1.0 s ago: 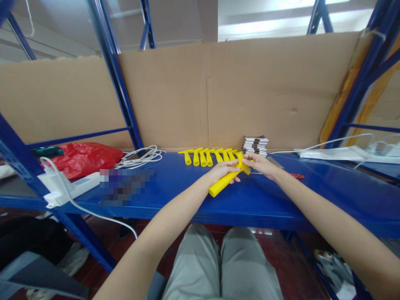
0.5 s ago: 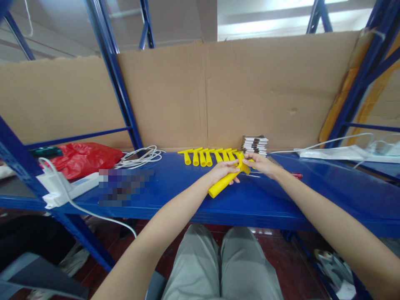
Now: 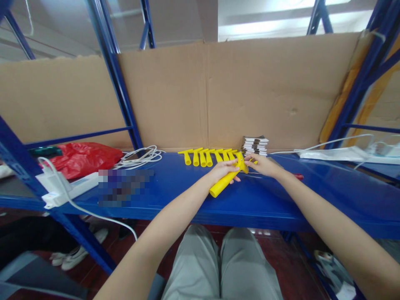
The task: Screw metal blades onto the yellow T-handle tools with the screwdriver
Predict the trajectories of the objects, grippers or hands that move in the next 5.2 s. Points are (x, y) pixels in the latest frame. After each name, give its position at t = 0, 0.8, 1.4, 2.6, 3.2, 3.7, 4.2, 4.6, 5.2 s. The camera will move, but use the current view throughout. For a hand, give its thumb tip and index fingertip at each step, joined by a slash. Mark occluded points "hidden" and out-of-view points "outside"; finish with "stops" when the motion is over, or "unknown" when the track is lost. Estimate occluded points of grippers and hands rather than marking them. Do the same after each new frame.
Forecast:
yellow T-handle tool: (227, 178) (221, 173) (220, 172) (221, 174) (220, 171) (220, 172) (218, 171) stops
red-handled screwdriver: (292, 177) (273, 174) (273, 159) (267, 157) (264, 155) (262, 155) (259, 157) (259, 156) (256, 155)
left hand: (239, 169)/(239, 159) (231, 161)/(227, 150) (226, 160)/(223, 148) (231, 163)/(228, 151) (229, 160)/(227, 152) (228, 161)/(224, 150) (225, 159)/(222, 151) (224, 160)/(222, 151) (223, 160)/(218, 150)
right hand: (245, 162)/(244, 162) (273, 179)/(277, 177) (276, 165)/(280, 161) (272, 163)/(276, 158) (270, 159)/(275, 156) (269, 159)/(273, 158) (264, 161)/(268, 161) (265, 159)/(270, 160) (266, 156)/(265, 156)

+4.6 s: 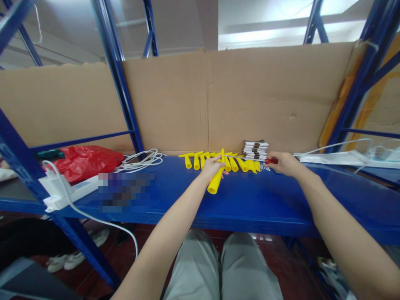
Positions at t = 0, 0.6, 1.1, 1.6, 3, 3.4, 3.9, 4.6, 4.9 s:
right hand: (265, 163)/(270, 164) (266, 160)/(266, 160) (263, 162)/(264, 158) (265, 161)/(265, 162) (262, 168)/(263, 168) (261, 168)/(267, 169) (259, 170)/(266, 170) (259, 170)/(264, 172) (259, 171)/(266, 169)

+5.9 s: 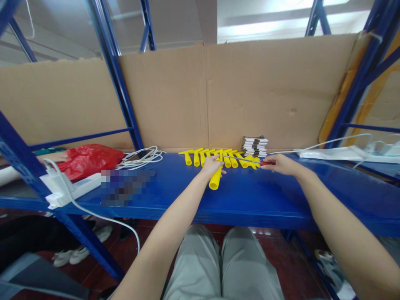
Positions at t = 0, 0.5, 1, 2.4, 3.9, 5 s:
red-handled screwdriver: (256, 162) (256, 161) (256, 162) (257, 165) (263, 169) (264, 169)
right hand: (258, 166)/(264, 168) (259, 165)/(266, 165) (259, 165)/(266, 162) (259, 168)/(265, 171) (270, 173)/(271, 171) (267, 169)/(269, 170)

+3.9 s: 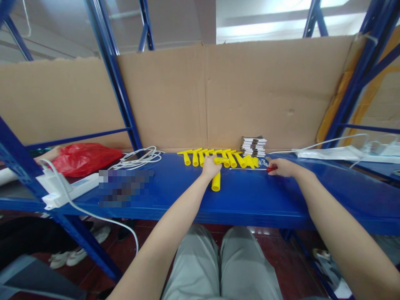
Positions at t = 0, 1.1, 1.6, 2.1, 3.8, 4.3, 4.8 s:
yellow T-handle tool: (217, 173) (218, 172) (218, 172) (219, 171) (219, 172) (219, 172) (208, 159)
black and white packaging card: (254, 137) (254, 137) (254, 137) (254, 137) (259, 129) (241, 140) (235, 148)
left hand: (220, 164)/(216, 155) (220, 163)/(216, 155) (216, 161)/(219, 154) (216, 160)/(218, 154) (216, 161)/(217, 158) (224, 166)/(218, 164) (208, 151)/(206, 152)
right hand: (268, 173)/(269, 171) (266, 169)/(267, 170) (267, 157)/(265, 160) unknown

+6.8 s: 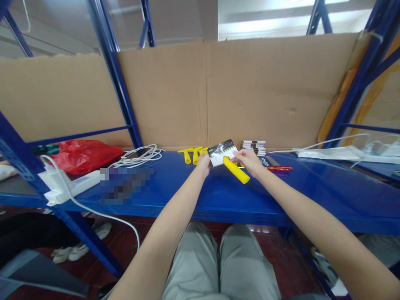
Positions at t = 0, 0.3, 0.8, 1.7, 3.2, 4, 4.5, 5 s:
yellow T-handle tool: (231, 166) (232, 166) (236, 170) (231, 168) (243, 172) (340, 161) (344, 165) (348, 169)
black and white packaging card: (223, 152) (224, 153) (226, 151) (219, 151) (225, 153) (332, 140) (330, 149) (327, 156)
left hand: (215, 150)/(214, 150) (212, 150)/(215, 150) (212, 149)/(219, 150) (213, 155)/(213, 150) (213, 150)/(209, 147) (219, 154)/(225, 148) (212, 156)/(219, 151) (213, 159)/(219, 154)
right hand: (230, 152)/(236, 155) (231, 151)/(237, 155) (233, 149)/(240, 155) (231, 155)/(236, 152) (233, 165)/(225, 162) (325, 153)/(324, 149) unknown

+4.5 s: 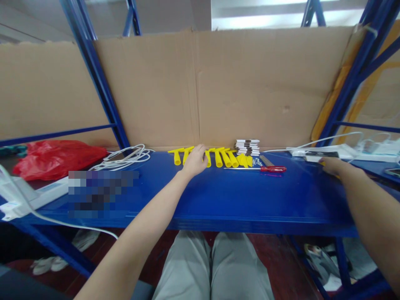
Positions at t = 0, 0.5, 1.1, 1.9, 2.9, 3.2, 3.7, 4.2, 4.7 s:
yellow T-handle tool: (340, 166) (343, 170) (347, 172) stops
black and white packaging card: (325, 149) (322, 156) stops
yellow T-handle tool: (177, 157) (177, 157) (177, 157) (177, 157) (177, 157) (175, 154) (193, 141) (229, 150) (226, 154)
left hand: (203, 157)/(210, 152) (205, 160)/(211, 155) (203, 160)/(209, 155) (199, 158)/(204, 155) (180, 163)/(181, 158) (177, 161)/(178, 156) (184, 145)/(188, 142) (215, 156)/(219, 151) (212, 163)/(220, 153)

